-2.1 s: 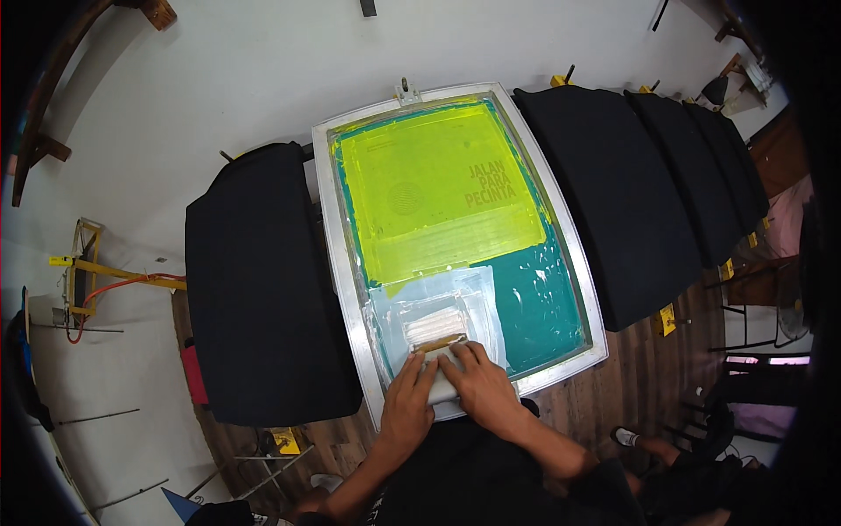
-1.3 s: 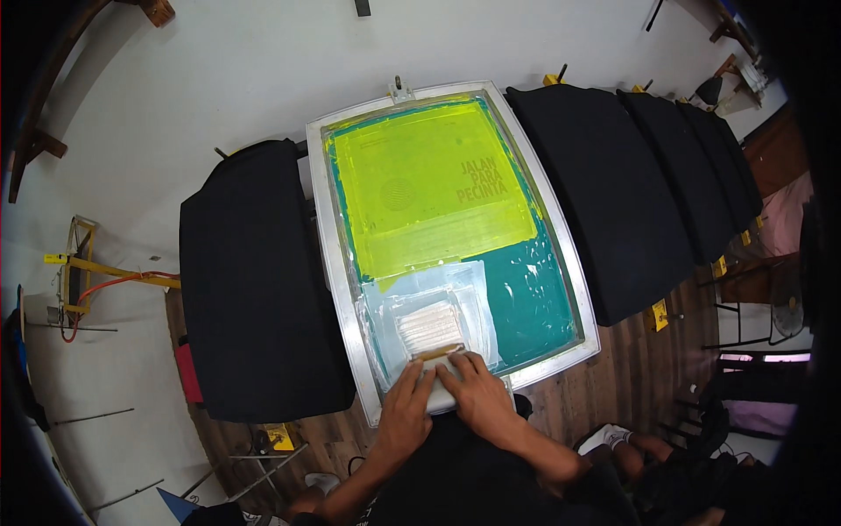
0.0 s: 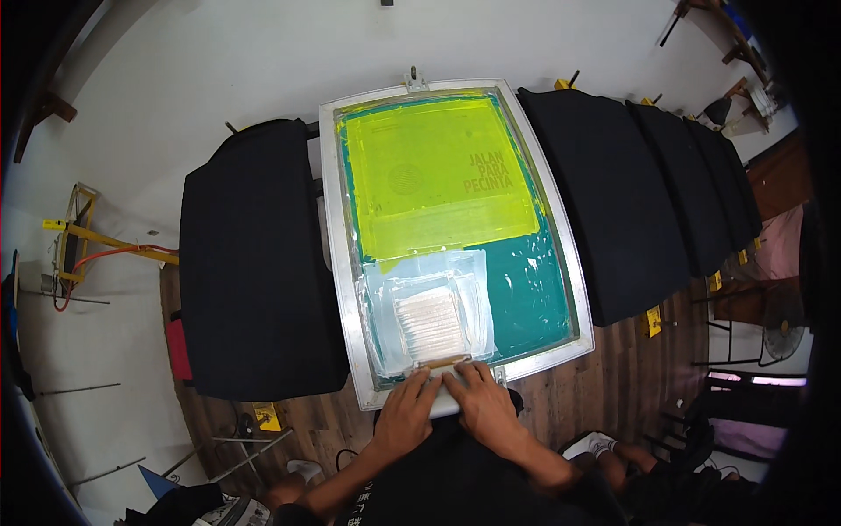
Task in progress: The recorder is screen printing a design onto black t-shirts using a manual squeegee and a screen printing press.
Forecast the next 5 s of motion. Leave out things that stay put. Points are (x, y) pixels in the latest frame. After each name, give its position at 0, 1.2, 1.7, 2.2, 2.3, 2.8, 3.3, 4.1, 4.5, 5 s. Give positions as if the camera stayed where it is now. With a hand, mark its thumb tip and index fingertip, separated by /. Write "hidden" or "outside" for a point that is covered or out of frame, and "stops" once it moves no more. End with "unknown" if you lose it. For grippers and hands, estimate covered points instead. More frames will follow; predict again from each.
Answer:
small aluminum-handled squeegee: (444, 388) (440, 364) (444, 367) (432, 317) (431, 318) (430, 333) (427, 336) (433, 351) (435, 359) (439, 367)
left hand: (420, 412)/(436, 374) (418, 386)/(430, 348) (422, 391)/(435, 354) (408, 342)/(423, 304) (409, 342)/(423, 306) (410, 360)/(424, 321) (404, 368)/(419, 331) (411, 379)/(428, 341) (415, 388)/(429, 350) (419, 396)/(433, 359)
right hand: (467, 402)/(447, 370) (466, 375)/(441, 345) (470, 387)/(447, 352) (459, 330)/(437, 298) (459, 330)/(438, 300) (453, 343)/(436, 317) (443, 343)/(438, 325) (453, 364)/(439, 338) (456, 371)/(442, 344) (460, 379)/(445, 351)

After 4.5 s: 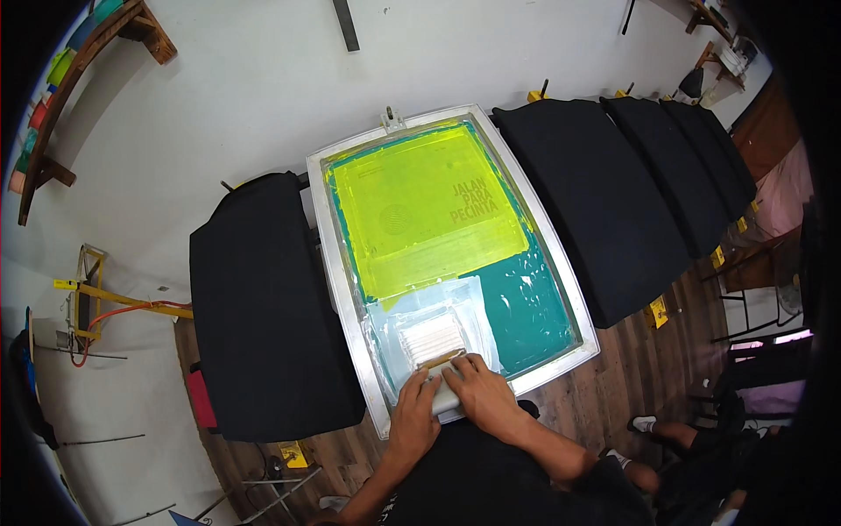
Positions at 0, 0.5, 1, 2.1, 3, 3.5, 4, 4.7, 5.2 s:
small aluminum-handled squeegee: (444, 384) (449, 391) (451, 396) (458, 408) (467, 399) (416, 330) (448, 377) (448, 375) (462, 386)
left hand: (429, 413)/(437, 377) (434, 420)/(442, 384) (436, 426)/(444, 391) (442, 435)/(450, 399) (445, 416)/(456, 385) (397, 344)/(409, 324) (432, 394)/(443, 371) (424, 390)/(436, 361) (449, 409)/(453, 380)
right hand: (466, 393)/(448, 369) (470, 400)/(453, 376) (469, 404)/(458, 385) (481, 417)/(463, 392) (488, 405)/(468, 381) (437, 339)/(426, 319) (472, 376)/(457, 367) (470, 380)/(452, 360) (491, 397)/(462, 373)

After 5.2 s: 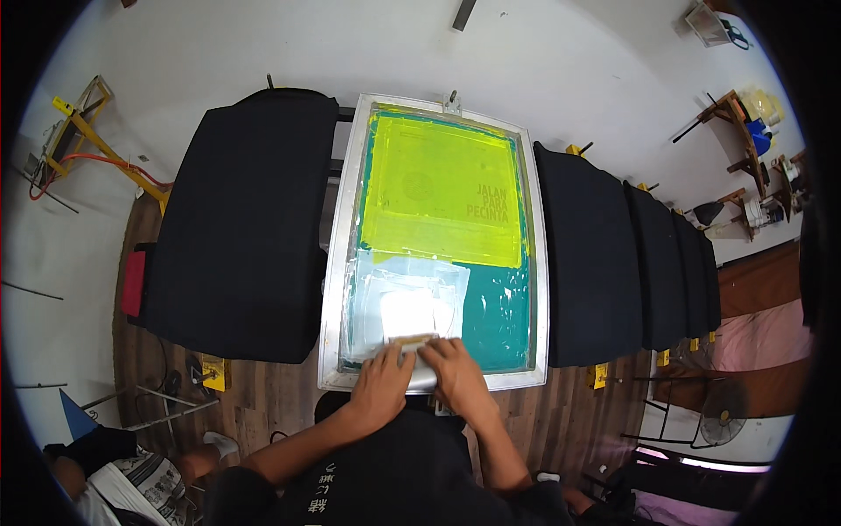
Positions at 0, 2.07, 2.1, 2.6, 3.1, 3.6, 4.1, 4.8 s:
small aluminum-handled squeegee: (417, 363) (414, 321) (411, 319) (416, 332) (436, 356) (420, 342) (437, 282) (428, 361)
left hand: (395, 381)/(411, 353) (388, 332)/(401, 316) (384, 323)/(400, 305) (402, 338)/(406, 318) (426, 357)/(428, 341) (402, 353)/(418, 331) (413, 289)/(436, 277) (399, 372)/(416, 361)
right hand: (438, 384)/(422, 350) (433, 338)/(419, 312) (429, 331)/(416, 302) (425, 360)/(419, 322) (435, 376)/(442, 344) (436, 358)/(429, 335) (457, 295)/(444, 275) (444, 377)/(438, 357)

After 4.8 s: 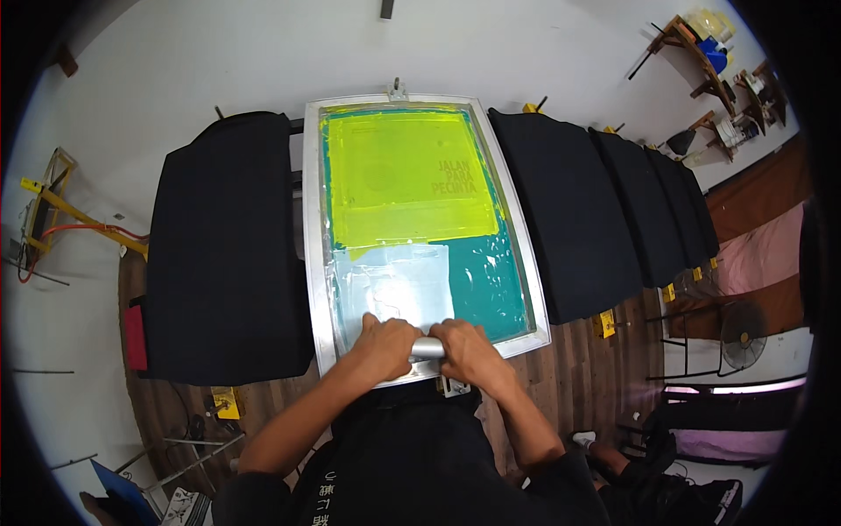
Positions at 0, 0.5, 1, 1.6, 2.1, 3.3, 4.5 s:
small aluminum-handled squeegee: (427, 346) (387, 264) (402, 331) (391, 329) (370, 274) (388, 332) (376, 355)
left hand: (401, 363)/(416, 348) (362, 281)/(378, 265) (380, 344)/(394, 323) (366, 351)/(394, 318) (343, 287)/(362, 265) (363, 358)/(382, 321) (356, 376)/(364, 347)
right hand: (446, 359)/(436, 340) (408, 275)/(398, 257) (423, 338)/(411, 322) (401, 341)/(401, 324) (392, 285)/(378, 266) (401, 339)/(394, 322) (398, 347)/(378, 343)

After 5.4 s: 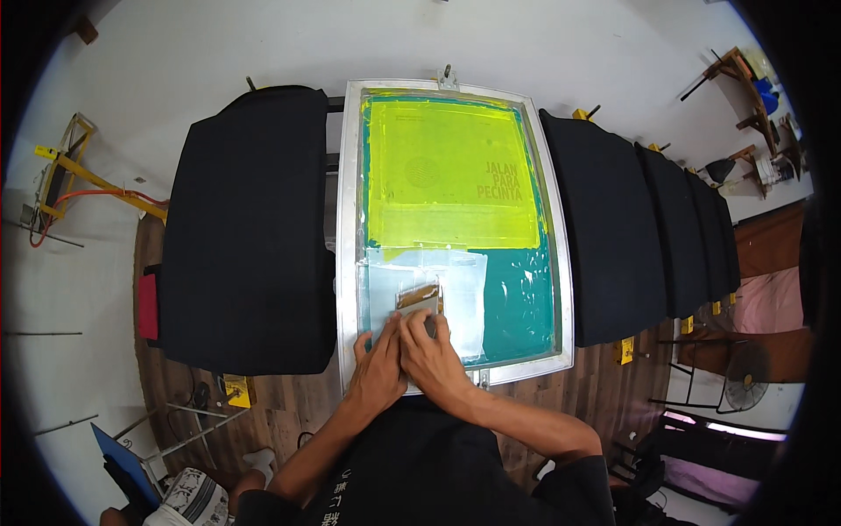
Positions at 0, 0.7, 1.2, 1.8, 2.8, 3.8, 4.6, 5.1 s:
small aluminum-handled squeegee: (415, 317) (447, 333) (419, 284) (437, 353) (430, 292) (435, 345) (424, 346) (416, 325)
left hand: (405, 363)/(404, 324) (420, 342)/(438, 314) (401, 295)/(411, 279) (415, 371)/(426, 337) (407, 304)/(422, 273) (410, 364)/(426, 335) (404, 365)/(422, 337) (406, 338)/(425, 312)
right hand: (418, 348)/(409, 314) (464, 348)/(448, 314) (442, 299)/(428, 280) (456, 361)/(435, 337) (453, 303)/(433, 275) (456, 368)/(438, 332) (440, 353)/(434, 336) (439, 327)/(431, 313)

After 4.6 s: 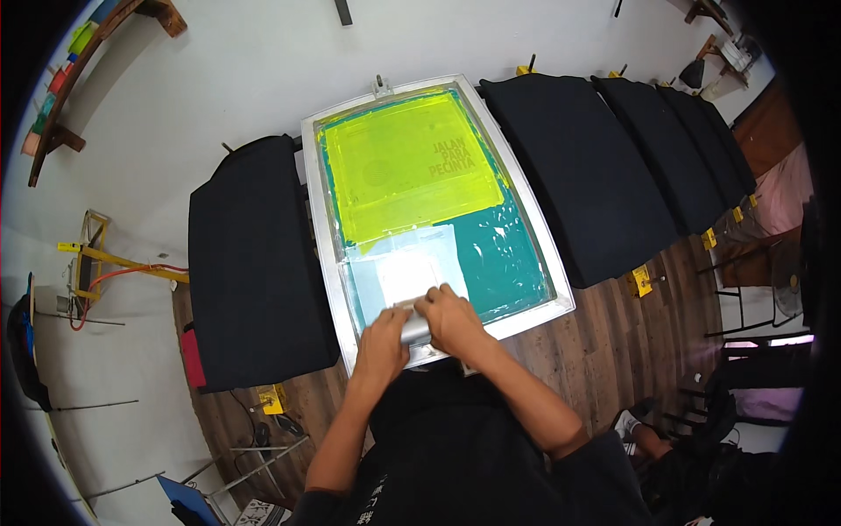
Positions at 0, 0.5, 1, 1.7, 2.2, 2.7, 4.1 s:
small aluminum-handled squeegee: (414, 322) (398, 302) (406, 333) (395, 280) (416, 316) (413, 309) (424, 334)
left hand: (399, 343)/(408, 313) (390, 316)/(399, 287) (397, 353)/(404, 319) (379, 292)/(390, 274) (396, 330)/(406, 304) (392, 324)/(408, 304) (403, 351)/(414, 322)
right hand: (432, 326)/(422, 311) (422, 300)/(412, 290) (430, 331)/(417, 319) (414, 280)/(406, 270) (432, 321)/(422, 303) (431, 312)/(423, 300) (445, 342)/(428, 324)

